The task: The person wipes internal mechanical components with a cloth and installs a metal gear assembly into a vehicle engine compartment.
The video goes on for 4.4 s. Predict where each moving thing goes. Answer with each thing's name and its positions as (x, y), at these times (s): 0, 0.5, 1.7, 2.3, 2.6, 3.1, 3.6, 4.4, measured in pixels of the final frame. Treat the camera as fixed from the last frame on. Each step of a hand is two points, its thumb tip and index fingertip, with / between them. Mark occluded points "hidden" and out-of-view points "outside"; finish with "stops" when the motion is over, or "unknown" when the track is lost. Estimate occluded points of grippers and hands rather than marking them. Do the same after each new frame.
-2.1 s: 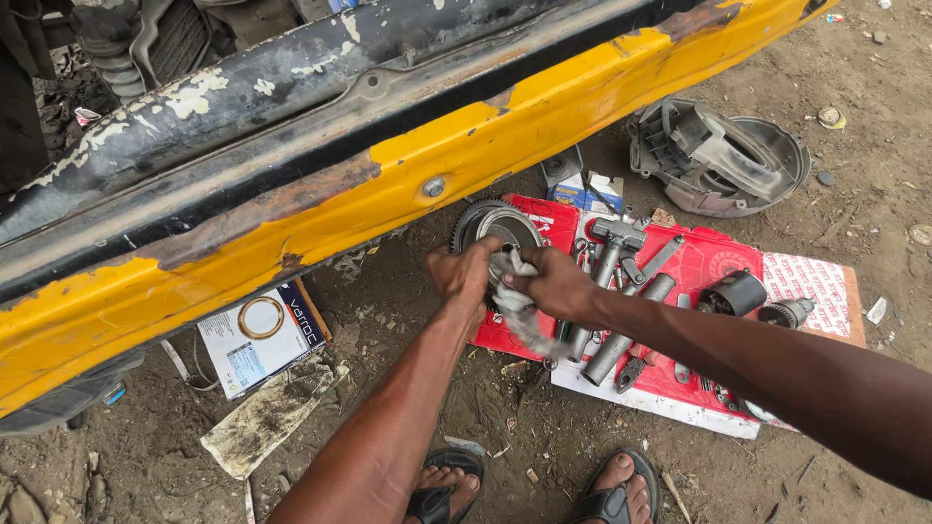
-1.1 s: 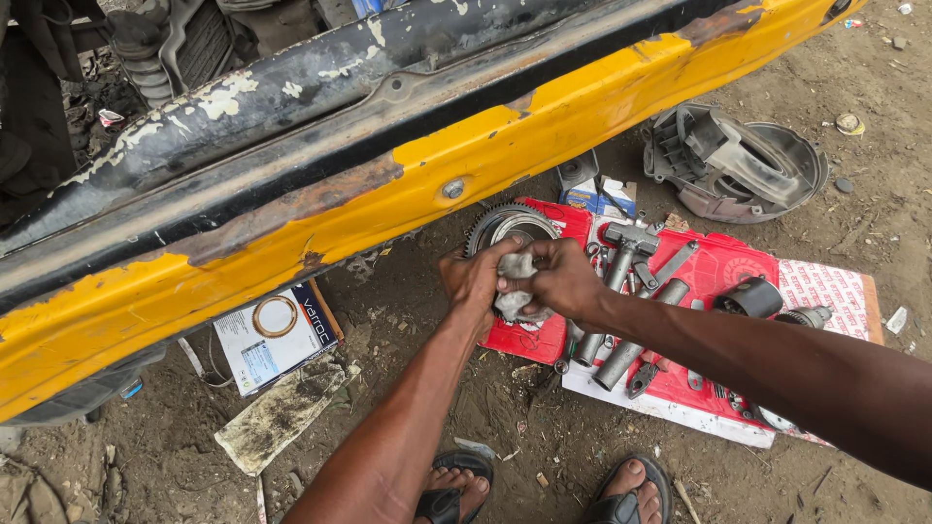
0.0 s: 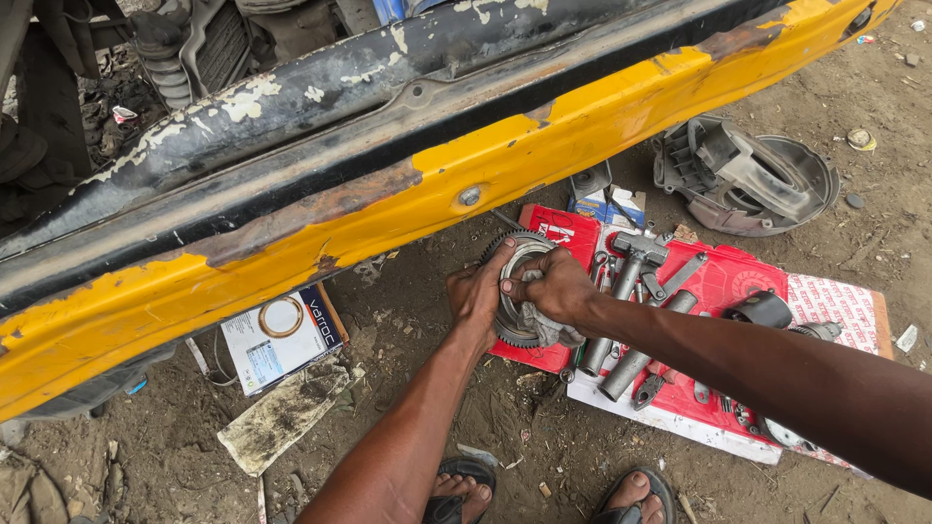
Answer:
toothed metal flywheel gear: (521, 288) (513, 282) (500, 273) (496, 270) (499, 267) (505, 267) (492, 265) (492, 273)
dirty grey cloth: (548, 323) (551, 276) (579, 285) (579, 285) (579, 285) (579, 285) (579, 285) (558, 264)
grey steel tube: (641, 354) (641, 354) (641, 354) (645, 369) (677, 325) hidden hidden hidden
left hand: (510, 245)/(509, 263) (496, 242)/(491, 257) (485, 229)/(464, 254) (481, 227)/(471, 250) (487, 228)/(472, 248) (491, 228)/(486, 251) (468, 223)/(466, 242) (474, 227)/(471, 245)
right hand: (503, 289)/(510, 289) (534, 278)/(544, 275) (666, 344)/(641, 316) (671, 341)/(640, 326) (719, 286)/(679, 284) (868, 289)/(860, 288) (712, 264)/(713, 257) (557, 253)/(551, 262)

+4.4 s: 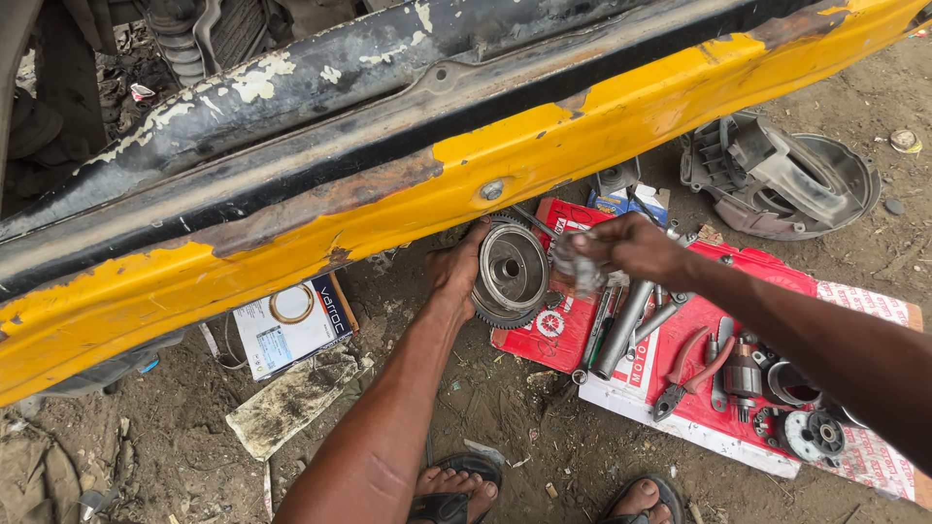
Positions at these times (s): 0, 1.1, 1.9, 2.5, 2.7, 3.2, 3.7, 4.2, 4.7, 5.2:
toothed metal flywheel gear: (507, 271) (534, 273) (556, 284) (595, 341) (613, 313) outside (203, 21) (293, 84) (353, 104) (352, 107)
dirty grey cloth: (578, 265) (554, 306) (664, 323) (664, 323) (664, 323) (664, 323) (664, 323) (664, 323) hidden hidden
left hand: (489, 222)/(486, 240) (520, 216)/(509, 254) (576, 222)/(554, 260) (644, 249)/(604, 291) (667, 192)/(604, 242) outside outside (294, 54)/(294, 54) (349, 65)/(335, 67) (349, 68)/(346, 73)
right hand: (577, 252)/(570, 261) (564, 301)/(545, 286) (666, 287)/(640, 253) (677, 329)/(668, 280) (702, 293)/(669, 181) outside outside outside outside outside

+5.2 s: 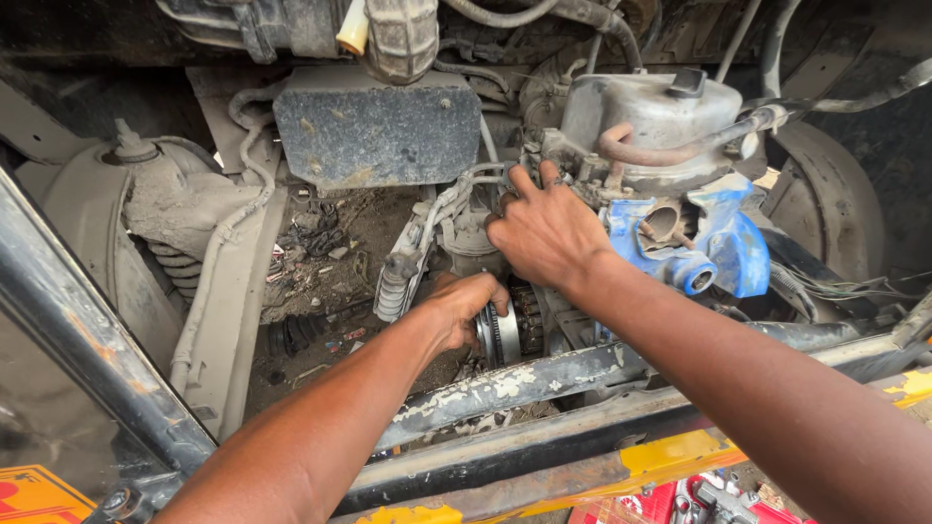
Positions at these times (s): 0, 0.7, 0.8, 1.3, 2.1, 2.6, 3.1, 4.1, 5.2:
toothed metal flywheel gear: (499, 330) (516, 322) (523, 325) (526, 318) (529, 324) (520, 330) stops
left hand: (509, 307)/(497, 302) (525, 302)/(516, 298) (523, 302)/(513, 299) (533, 355)/(502, 312) (526, 359)/(521, 308) (532, 312)/(525, 313) (533, 323)/(531, 316) (534, 294)/(535, 310) (531, 298)/(527, 302)
right hand: (519, 243)/(529, 242) (508, 243)/(521, 234) (508, 244)/(519, 235) (508, 278)/(524, 274) (507, 278)/(499, 252) (496, 266)/(504, 252) (485, 252)/(495, 242) stops

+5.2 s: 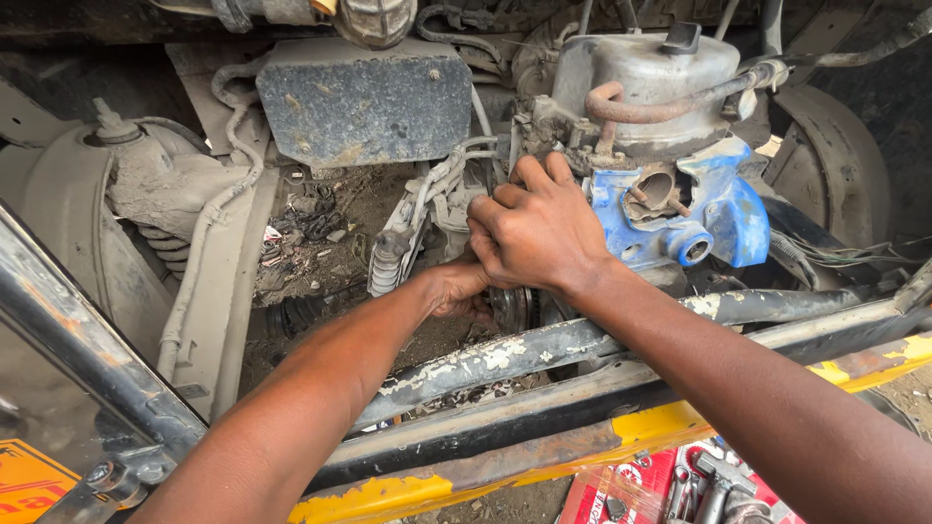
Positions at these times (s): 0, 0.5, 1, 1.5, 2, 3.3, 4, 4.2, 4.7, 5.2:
small metal nut: hidden hidden hidden hidden hidden hidden hidden outside outside (762, 488)
left hand: (525, 275)/(522, 279) (519, 252)/(528, 289) (527, 257)/(534, 280) (526, 269)/(519, 269) (498, 267)/(494, 266) (694, 481)/(699, 474) (677, 471)/(683, 457) (673, 469)/(678, 456) (677, 474)/(685, 464) (747, 507)/(756, 453)
right hand: (478, 230)/(492, 217) (476, 229)/(487, 214) (477, 228)/(489, 214) (477, 229)/(489, 218) (524, 293)/(535, 279) outside outside outside outside (789, 502)/(765, 493)

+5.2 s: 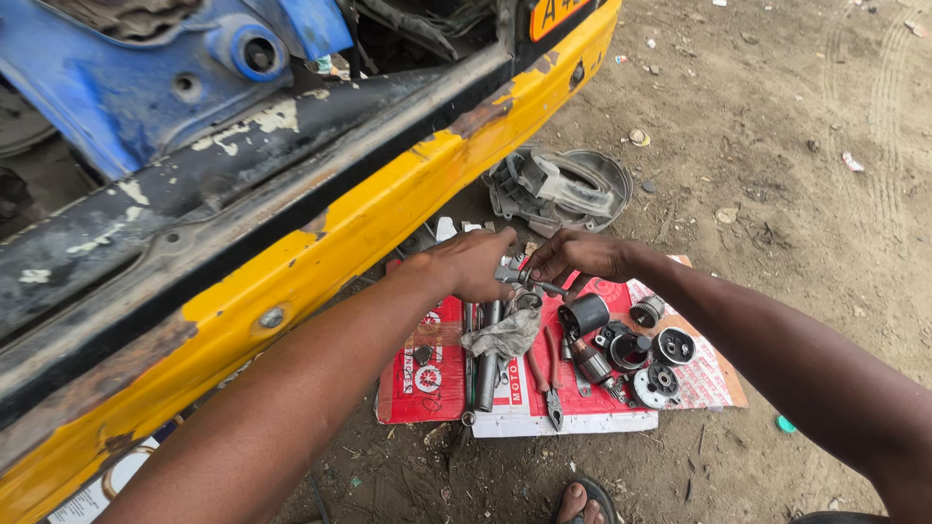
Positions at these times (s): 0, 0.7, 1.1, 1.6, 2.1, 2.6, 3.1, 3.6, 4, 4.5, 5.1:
short steel rod: hidden hidden (513, 381) (519, 277) (491, 185) (76, 158) (127, 257) (149, 232) (154, 237) (164, 231) hidden
small metal nut: (526, 275) hidden hidden hidden hidden hidden hidden hidden hidden hidden (175, 240)
left hand: (507, 295)/(503, 248) (447, 324)/(455, 304) (434, 332)/(445, 318) (468, 314)/(460, 286) (526, 233)/(504, 183) (65, 195)/(66, 198) (116, 267)/(97, 277) (138, 244)/(136, 254) (144, 248)/(133, 244) (165, 250)/(155, 233) (170, 245)/(178, 267)
right hand: (540, 274)/(527, 277) (528, 418)/(500, 395) (545, 403)/(538, 397) (520, 298)/(519, 301) (491, 198)/(484, 200) (244, 165)/(245, 152) (109, 149)/(80, 133) (81, 174)/(70, 152) (107, 154)/(130, 142) (96, 168)/(94, 154) (89, 179)/(86, 157)

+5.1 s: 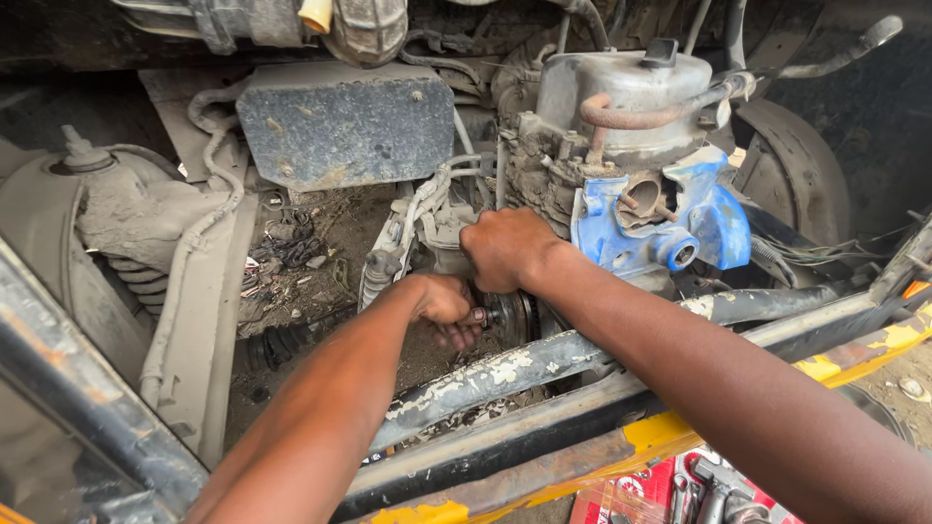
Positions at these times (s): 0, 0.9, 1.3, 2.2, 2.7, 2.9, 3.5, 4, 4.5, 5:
left hand: (484, 321)/(475, 337) (489, 306)/(478, 337) (486, 304)/(477, 332) (485, 305)/(475, 324) (481, 316)/(475, 320) (477, 305)/(479, 310) (472, 301)/(476, 303) (481, 319)/(481, 316) (485, 310)/(487, 309) (482, 320)/(487, 310)

